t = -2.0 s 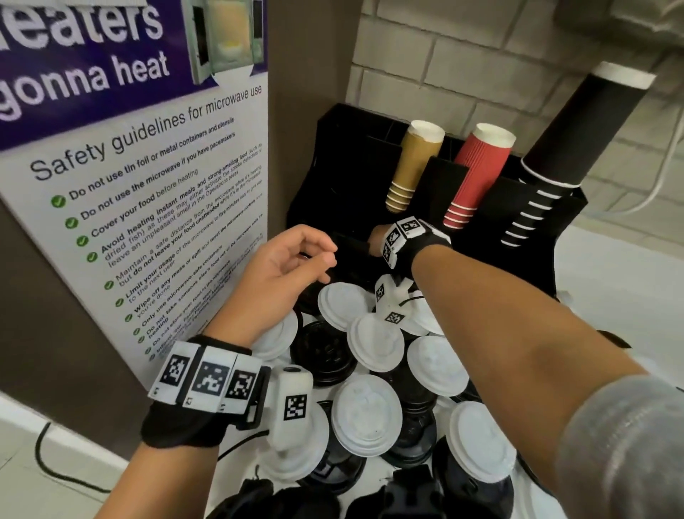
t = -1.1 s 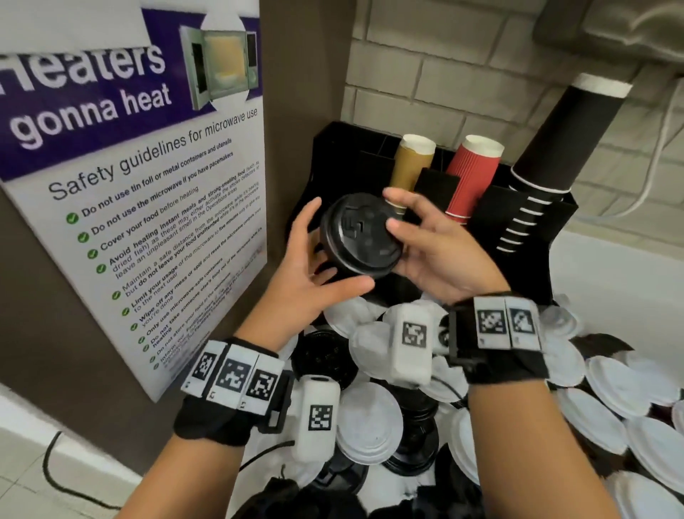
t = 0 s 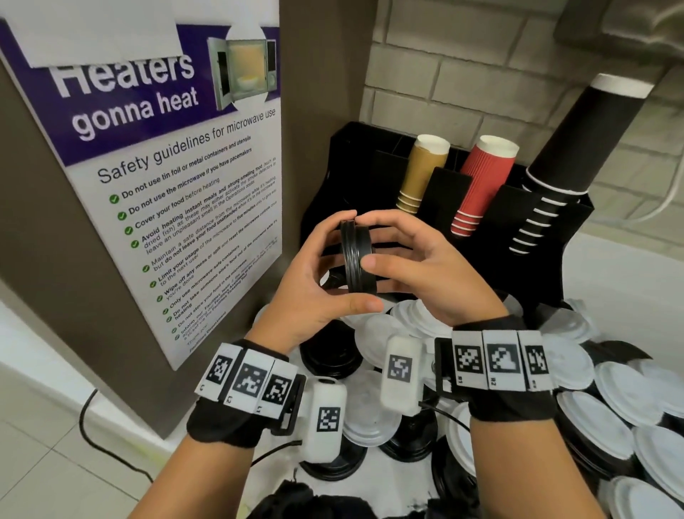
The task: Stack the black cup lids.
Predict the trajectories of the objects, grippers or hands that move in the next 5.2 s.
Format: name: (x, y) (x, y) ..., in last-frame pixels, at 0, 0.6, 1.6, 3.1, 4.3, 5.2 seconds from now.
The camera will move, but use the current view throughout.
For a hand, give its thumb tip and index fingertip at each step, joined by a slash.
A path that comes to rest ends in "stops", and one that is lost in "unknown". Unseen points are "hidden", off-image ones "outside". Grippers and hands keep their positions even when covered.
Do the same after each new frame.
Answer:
stack of black cup lids: (356, 256) (335, 194) (342, 263) (296, 231) (299, 247) (323, 262)
black cup lid: (330, 348) (338, 348) (370, 262) hidden hidden hidden
black cup lid: hidden hidden (294, 336) (292, 333) (349, 250) (338, 265)
left hand: (386, 302)/(359, 212) (366, 231)/(334, 152) (363, 254)/(358, 209) (314, 234)/(292, 175) (320, 243)/(298, 196) (339, 253)/(322, 209)
right hand: (368, 260)/(357, 219) (321, 363)/(313, 314) (382, 264)/(375, 219) (275, 335)/(268, 294) (348, 263)/(339, 220) (344, 271)/(341, 214)

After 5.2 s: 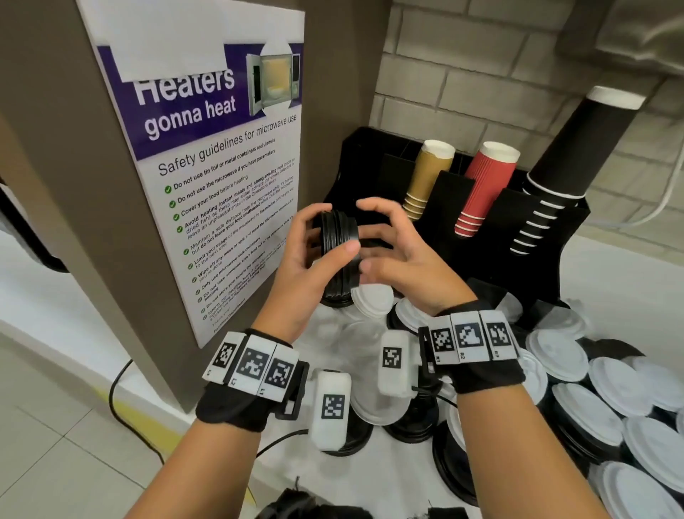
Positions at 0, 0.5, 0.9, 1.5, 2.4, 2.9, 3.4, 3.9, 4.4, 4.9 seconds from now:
stack of black cup lids: (338, 253) (310, 236) (312, 236) (343, 245) (353, 261) (316, 244) (316, 241) (311, 232) (353, 270) (386, 286)
black cup lid: (337, 299) (328, 291) (330, 294) (386, 250) hidden hidden hidden hidden hidden hidden
black cup lid: (348, 430) (348, 430) (348, 430) (348, 430) (348, 430) (348, 430) (341, 420) (312, 332) (389, 280) (410, 291)
left hand: (354, 243)/(338, 205) (323, 231)/(302, 195) (323, 229)/(304, 193) (361, 240)/(343, 201) (366, 257)/(356, 211) (332, 239)/(318, 191) (331, 234)/(318, 189) (322, 224)/(307, 179) (366, 260)/(357, 224) (401, 281)/(396, 239)
right hand: (357, 261)/(354, 210) (336, 301)/(321, 276) (329, 302)/(318, 270) (389, 245)/(386, 216) (385, 261)/(384, 226) (303, 423)/(293, 364) (337, 434)/(311, 363) (309, 354)/(309, 300) (393, 283)/(397, 244) (403, 308)/(411, 249)

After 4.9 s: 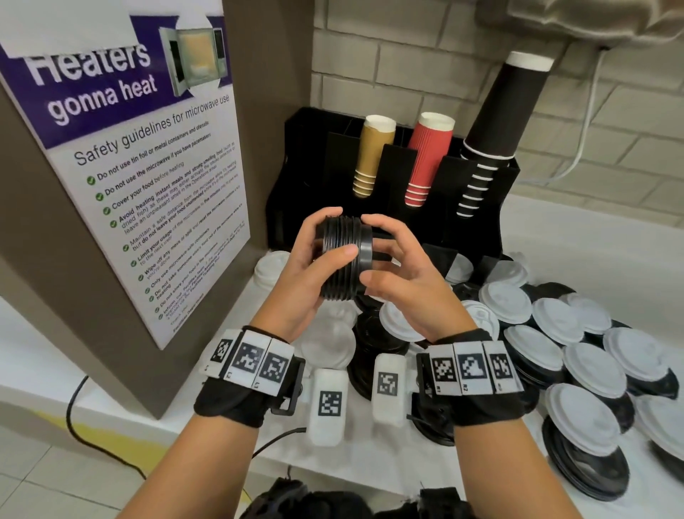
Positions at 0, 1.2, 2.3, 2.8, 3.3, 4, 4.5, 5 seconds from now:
stack of black cup lids: (342, 258) (300, 252) (351, 261) (331, 254) (322, 251) (345, 264) (347, 265) (351, 260)
black cup lid: (376, 331) (375, 291) (377, 261) hidden hidden hidden hidden hidden
black cup lid: (366, 375) (366, 375) (366, 375) (366, 375) (376, 373) (379, 266) hidden hidden
left hand: (354, 250)/(346, 212) (309, 246)/(294, 209) (363, 258)/(350, 218) (339, 245)/(326, 215) (326, 240)/(313, 215) (352, 258)/(339, 225) (352, 255)/(343, 224) (356, 250)/(347, 220)
right hand: (360, 277)/(361, 220) (380, 307)/(356, 267) (376, 277)/(375, 221) (377, 254)/(378, 225) (378, 395)/(351, 338) (374, 274)/(381, 225) (371, 284)/(369, 231) (372, 280)/(375, 222)

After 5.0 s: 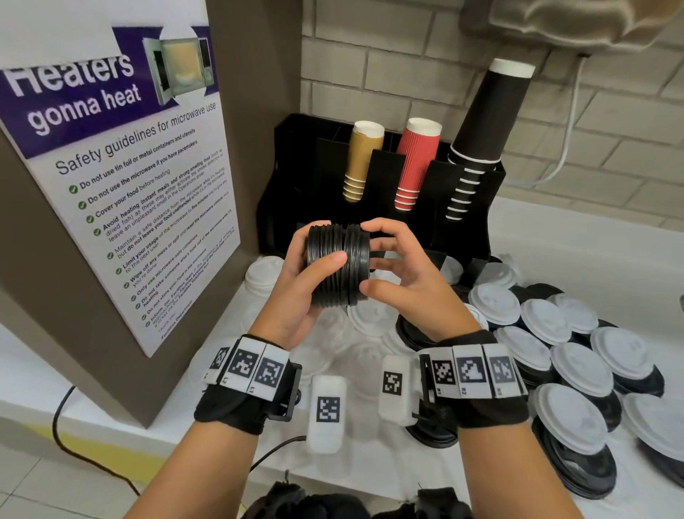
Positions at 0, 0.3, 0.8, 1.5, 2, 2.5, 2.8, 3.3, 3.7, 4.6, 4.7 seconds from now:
stack of black cup lids: (338, 264) (340, 263) (348, 266) (297, 246) (271, 232) (273, 231) (276, 228) (280, 226) (279, 224) (346, 264) (346, 263)
black cup lid: hidden hidden hidden hidden (369, 302) (369, 302) (369, 302) (368, 303) (350, 263) (360, 250) (360, 249)
white cup lid: (374, 314) (374, 314) (374, 314) (374, 314) (330, 279) (315, 288) (315, 288) (315, 288) (315, 288) hidden hidden
small white cup lid: hidden hidden hidden (390, 280) (390, 280) (372, 287) (379, 292) hidden hidden hidden hidden
left hand: (342, 255)/(334, 225) (344, 257)/(338, 225) (349, 257)/(350, 227) (269, 225)/(307, 218) (234, 211)/(278, 201) (240, 209)/(280, 201) (244, 207)/(283, 200) (248, 203)/(289, 196) (241, 199)/(285, 191) (325, 240)/(361, 240) (325, 239)/(360, 240)
right hand: (359, 284)/(361, 226) (362, 285)/(363, 227) (354, 289)/(367, 227) (353, 268)/(360, 252) (342, 255)/(350, 245) (392, 308)/(359, 274) (392, 303)/(362, 269) (374, 316)/(351, 288) (343, 278)/(343, 236) (358, 261)/(352, 214) (358, 263)/(354, 214)

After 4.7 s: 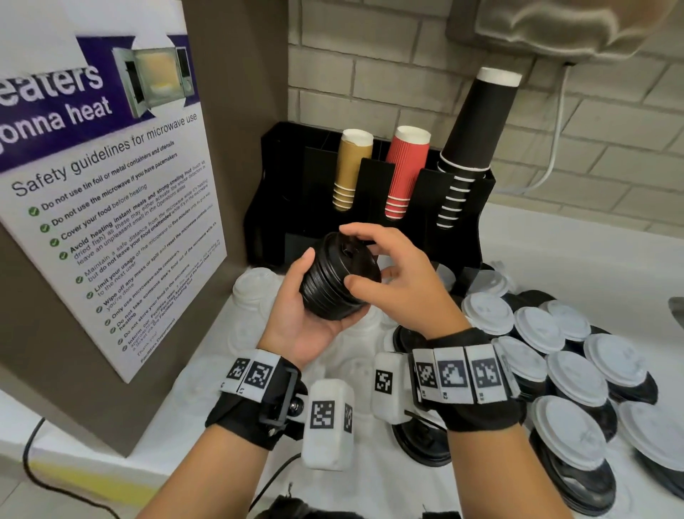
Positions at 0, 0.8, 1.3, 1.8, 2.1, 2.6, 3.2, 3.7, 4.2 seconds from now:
stack of black cup lids: (336, 278) (312, 263) (320, 262) (326, 262) (322, 267) (343, 279) (317, 269) (309, 263) (318, 272)
black cup lid: (407, 340) (407, 340) (421, 351) (395, 328) (390, 244) (358, 271) hidden hidden hidden
white cup lid: (433, 406) (433, 406) (433, 406) (433, 406) (433, 406) (433, 406) (433, 406) (410, 369) (370, 352)
left hand: (313, 253)/(350, 253) (282, 243)/(323, 238) (292, 244)/(331, 240) (295, 243)/(335, 240) (290, 246)/(334, 242) (314, 253)/(357, 253) (282, 245)/(329, 244) (276, 241)/(318, 242) (287, 249)/(332, 249)
right hand: (348, 278)/(342, 227) (404, 327)/(414, 319) (422, 368)/(402, 323) (390, 342)/(382, 295) (388, 263)/(392, 209) (358, 283)/(335, 226) (378, 356)/(374, 315) (422, 402)/(383, 334) (437, 462)/(400, 397)

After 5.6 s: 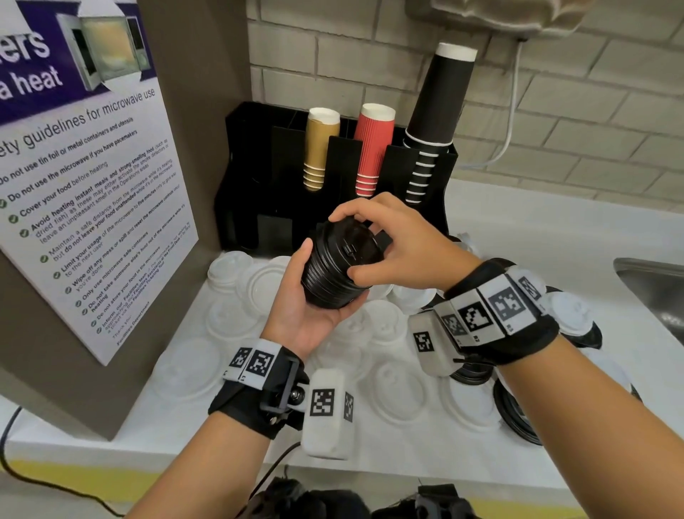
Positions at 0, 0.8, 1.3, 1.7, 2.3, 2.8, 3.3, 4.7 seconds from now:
stack of black cup lids: (338, 264) (327, 244) (346, 239) (343, 239) (375, 253) (377, 253) (340, 238) (316, 235)
black cup lid: (471, 367) (450, 352) (455, 352) (414, 295) (407, 225) (409, 228) hidden hidden
left hand: (313, 243)/(348, 244) (295, 225)/(339, 227) (326, 223)/(365, 225) (314, 217)/(355, 219) (353, 238)/(384, 240) (354, 233)/(388, 236) (314, 221)/(346, 218) (294, 218)/(325, 216)
right hand: (349, 271)/(330, 216) (440, 348)/(429, 322) (477, 369)/(427, 329) (413, 319)/(400, 275) (389, 241)/(375, 195) (386, 242)/(377, 196) (415, 309)/(400, 263) (446, 300)/(424, 263)

